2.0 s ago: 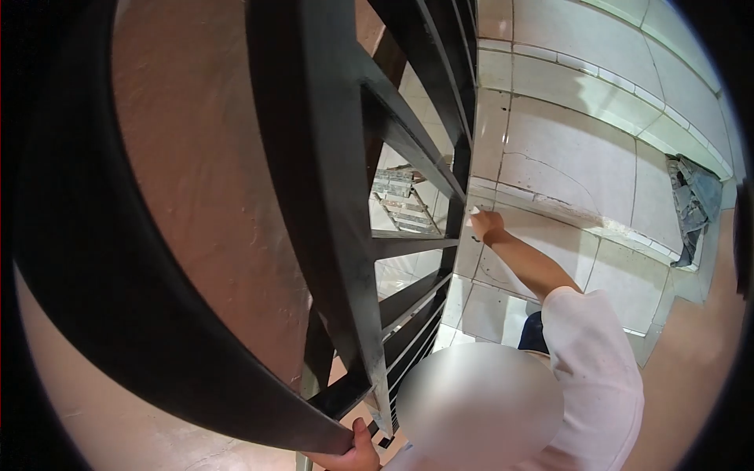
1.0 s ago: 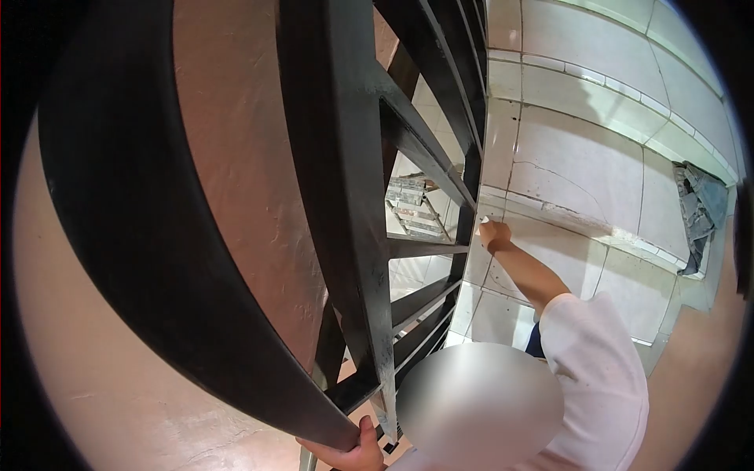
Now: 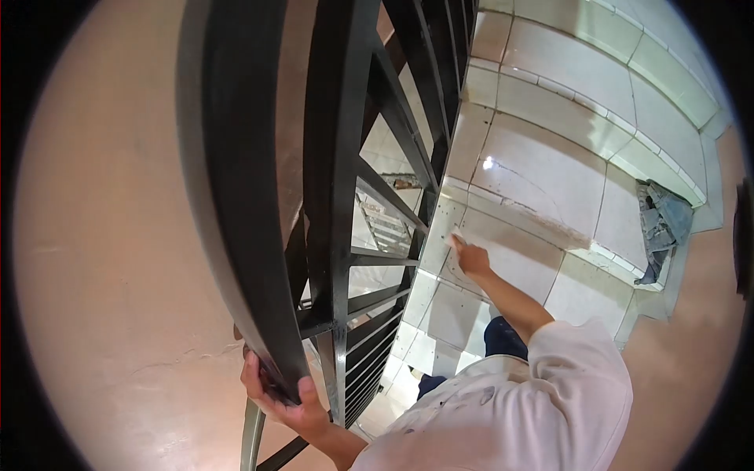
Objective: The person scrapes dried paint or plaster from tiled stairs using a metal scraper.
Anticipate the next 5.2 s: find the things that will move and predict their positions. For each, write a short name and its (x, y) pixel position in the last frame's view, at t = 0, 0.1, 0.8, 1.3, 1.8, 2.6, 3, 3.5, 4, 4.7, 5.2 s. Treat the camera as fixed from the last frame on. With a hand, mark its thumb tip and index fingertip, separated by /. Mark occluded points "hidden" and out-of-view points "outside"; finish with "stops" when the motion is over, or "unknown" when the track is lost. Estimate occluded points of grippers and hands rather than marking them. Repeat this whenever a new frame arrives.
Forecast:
metal scraper: (455, 238) (477, 251) (553, 304) (558, 318) (567, 318) hidden hidden hidden hidden (547, 268) (495, 288)
left hand: (304, 379)/(234, 363) (298, 385)/(236, 359) (291, 387)/(252, 362) (292, 387)/(255, 363) (288, 388)/(251, 364) (307, 377)/(252, 358) (312, 386)/(242, 375) (311, 388)/(244, 372) (306, 378)/(249, 368) (302, 373)/(259, 366) (315, 354)/(242, 338)
right hand: (461, 253)/(456, 237) (480, 270)/(475, 250) (547, 317)/(557, 299) (550, 327)/(561, 315) (558, 328)/(568, 317) (540, 292)/(546, 276) (530, 278)/(533, 259) (489, 296)/(494, 277) (551, 307)/(563, 294) (550, 282)/(551, 269) (501, 295)/(494, 289)

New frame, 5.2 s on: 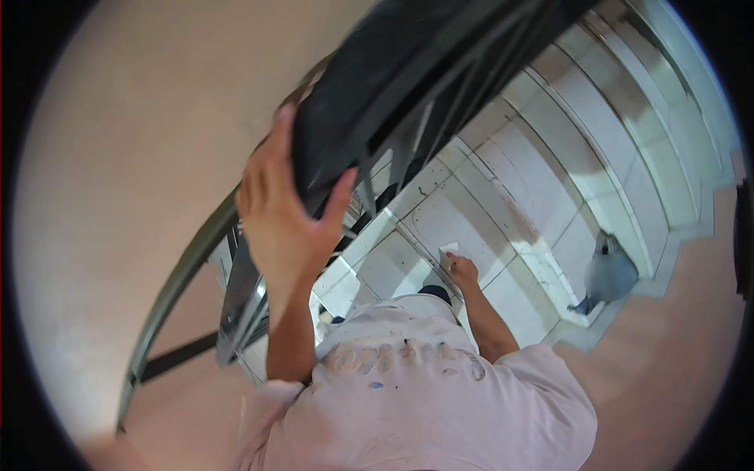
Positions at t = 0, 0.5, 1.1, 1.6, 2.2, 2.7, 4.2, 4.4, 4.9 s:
metal scraper: (449, 253) (438, 205) (435, 203) (428, 183) (426, 171) (430, 161) (409, 224) (466, 264) (452, 323)
left hand: (354, 176)/(303, 111) (333, 185)/(275, 127) (347, 183)/(260, 140) (329, 191)/(242, 156) (330, 185)/(241, 152) (297, 196)/(207, 178) (340, 177)/(273, 118) (340, 183)/(274, 123) (336, 183)/(275, 123)
right hand: (452, 261)/(448, 254) (436, 208)/(439, 215) (441, 216)/(432, 207) (428, 187)/(425, 187) (426, 178)/(422, 177) (425, 168)/(423, 167) (412, 242)/(416, 223) (463, 282)/(471, 267) (478, 279)/(485, 270)

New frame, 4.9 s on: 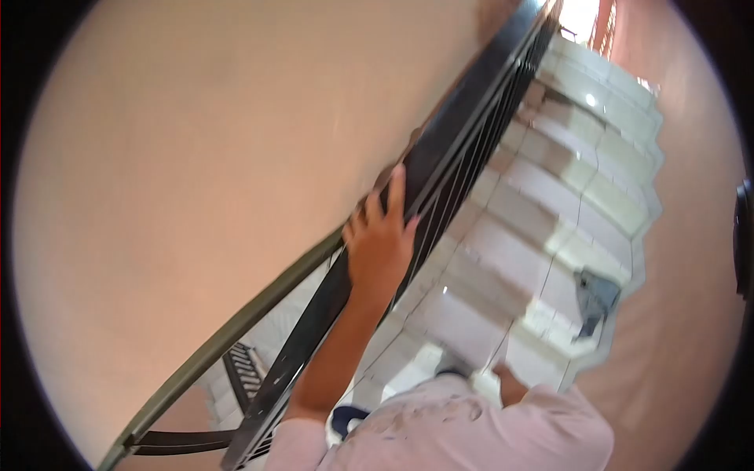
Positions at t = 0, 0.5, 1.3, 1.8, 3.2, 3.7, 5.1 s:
metal scraper: (475, 393) (473, 445) outside outside outside outside hidden
left hand: (414, 219)/(396, 173) (410, 230)/(392, 175) (405, 233)/(401, 183) (398, 226)/(388, 175) (298, 378)/(277, 352) (296, 375)/(279, 352) (296, 354)/(299, 339)
right hand: (485, 353)/(489, 345) (465, 450)/(474, 444) outside outside outside outside outside

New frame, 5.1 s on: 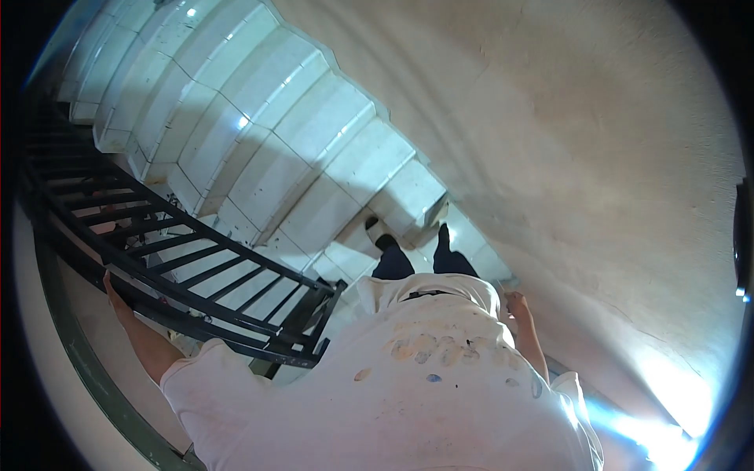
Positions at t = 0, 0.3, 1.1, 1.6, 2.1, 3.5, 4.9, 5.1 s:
metal scraper: hidden hidden hidden (486, 265) (461, 279) (345, 138) hidden (397, 158)
left hand: (105, 271)/(116, 267) (103, 271)/(114, 264) (199, 84)/(208, 77) (226, 55)/(231, 46) (276, 36)/(276, 24) (102, 290)/(90, 301) unknown
right hand: (507, 292)/(503, 296) (503, 315)/(499, 320) (441, 352)/(437, 355) (484, 274)/(482, 273) (460, 286)/(460, 287) (352, 138)/(353, 128) unknown

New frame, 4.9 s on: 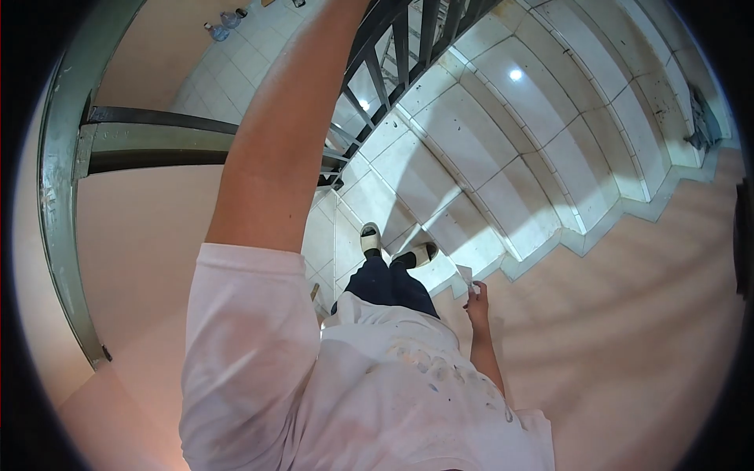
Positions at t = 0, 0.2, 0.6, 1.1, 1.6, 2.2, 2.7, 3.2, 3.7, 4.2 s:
metal scraper: hidden (479, 301) (480, 314) (463, 305) (447, 296) (461, 172) (481, 162) (491, 160) (484, 159) (467, 147)

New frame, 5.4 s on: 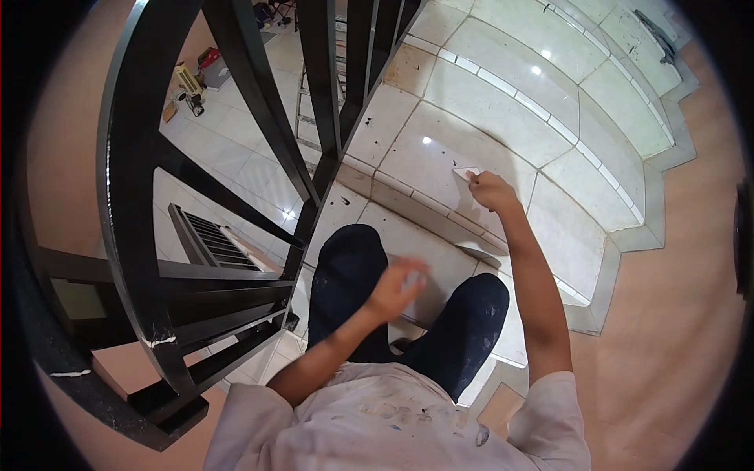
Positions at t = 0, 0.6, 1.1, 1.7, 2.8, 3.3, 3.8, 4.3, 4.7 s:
left hand: (421, 279)/(423, 268) (429, 251)/(421, 237) (428, 256)/(420, 239) unknown
right hand: (468, 180)/(478, 193) (476, 188)/(472, 181) (473, 176)/(472, 172) (468, 177)/(471, 179) (465, 172)/(479, 187) (467, 168)/(481, 182) (471, 169)/(480, 176) (468, 164)/(481, 174) (464, 163)/(479, 174)

